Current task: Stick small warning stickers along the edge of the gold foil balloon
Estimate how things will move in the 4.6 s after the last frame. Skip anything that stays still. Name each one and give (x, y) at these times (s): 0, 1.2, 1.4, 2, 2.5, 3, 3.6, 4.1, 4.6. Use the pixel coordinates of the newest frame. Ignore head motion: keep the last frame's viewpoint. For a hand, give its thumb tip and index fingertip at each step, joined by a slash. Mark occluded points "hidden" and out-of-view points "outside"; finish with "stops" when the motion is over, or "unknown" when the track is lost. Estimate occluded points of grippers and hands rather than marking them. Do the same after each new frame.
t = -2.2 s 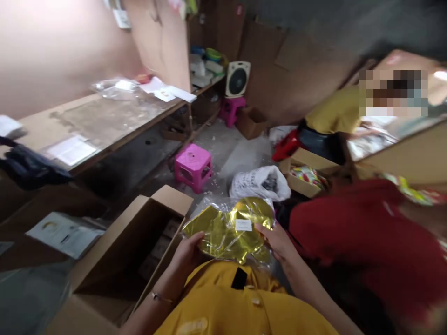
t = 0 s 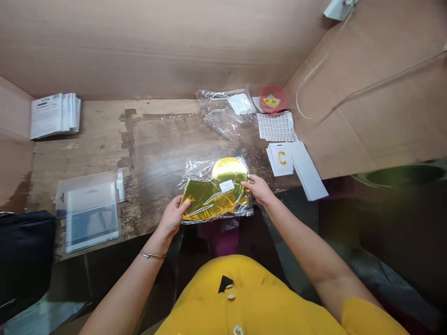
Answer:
stack of gold foil balloons: (215, 194) (214, 189) (213, 188) (210, 192) (224, 171) (216, 180) stops
clear plastic bag with white label: (217, 192) (214, 186) (213, 185) (211, 192) (224, 172) (215, 186) stops
left hand: (195, 200)/(191, 199) (191, 188)/(182, 187) (190, 192)/(179, 189) (196, 190)/(190, 191) (188, 175)/(184, 171) unknown
right hand: (239, 182)/(240, 181) (234, 199)/(232, 189) (233, 198)/(232, 198) (228, 172)/(233, 168) (247, 166)/(246, 162) (245, 172)/(237, 172) (223, 155)/(222, 158) (222, 158)/(222, 159) (226, 160)/(227, 160)

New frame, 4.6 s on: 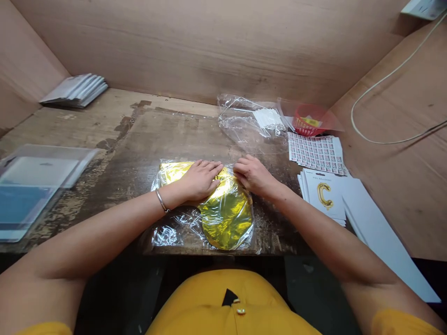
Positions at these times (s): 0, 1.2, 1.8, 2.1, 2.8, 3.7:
clear plastic bag with white label: (205, 208) (206, 209) (208, 210) (207, 208) (215, 212) (214, 219)
left hand: (221, 180)/(223, 166) (218, 190)/(227, 178) (221, 195)/(228, 181) (223, 195)/(229, 181) (221, 207)/(224, 185) (194, 192)/(189, 182)
right hand: (232, 173)/(234, 175) (255, 209)/(249, 209) (253, 221)/(256, 227) (235, 229)/(229, 209) (256, 227)/(250, 227) (243, 201)/(244, 187)

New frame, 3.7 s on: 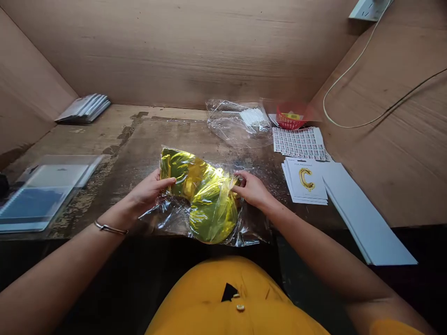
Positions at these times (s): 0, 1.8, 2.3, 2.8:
stack of gold foil balloons: (203, 194) (198, 184) (207, 186) (207, 186)
clear plastic bag with white label: (204, 205) (6, 130) (236, 217) (288, 238)
left hand: (183, 180)/(181, 173) outside (240, 210)/(226, 174) unknown
right hand: (230, 189)/(231, 178) (213, 204)/(211, 205) (235, 211)/(229, 203) (278, 296)/(326, 240)

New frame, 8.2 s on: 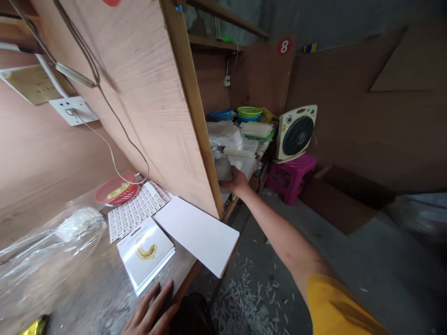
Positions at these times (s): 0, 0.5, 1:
translucent plastic water bottle: (223, 170) (261, 241) hidden
right hand: (219, 182)/(224, 172) (254, 275)/(254, 226) unknown

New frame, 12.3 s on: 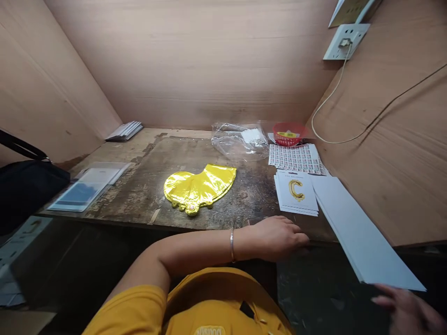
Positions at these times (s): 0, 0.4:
left hand: (306, 254)/(300, 245) (205, 186)/(209, 179)

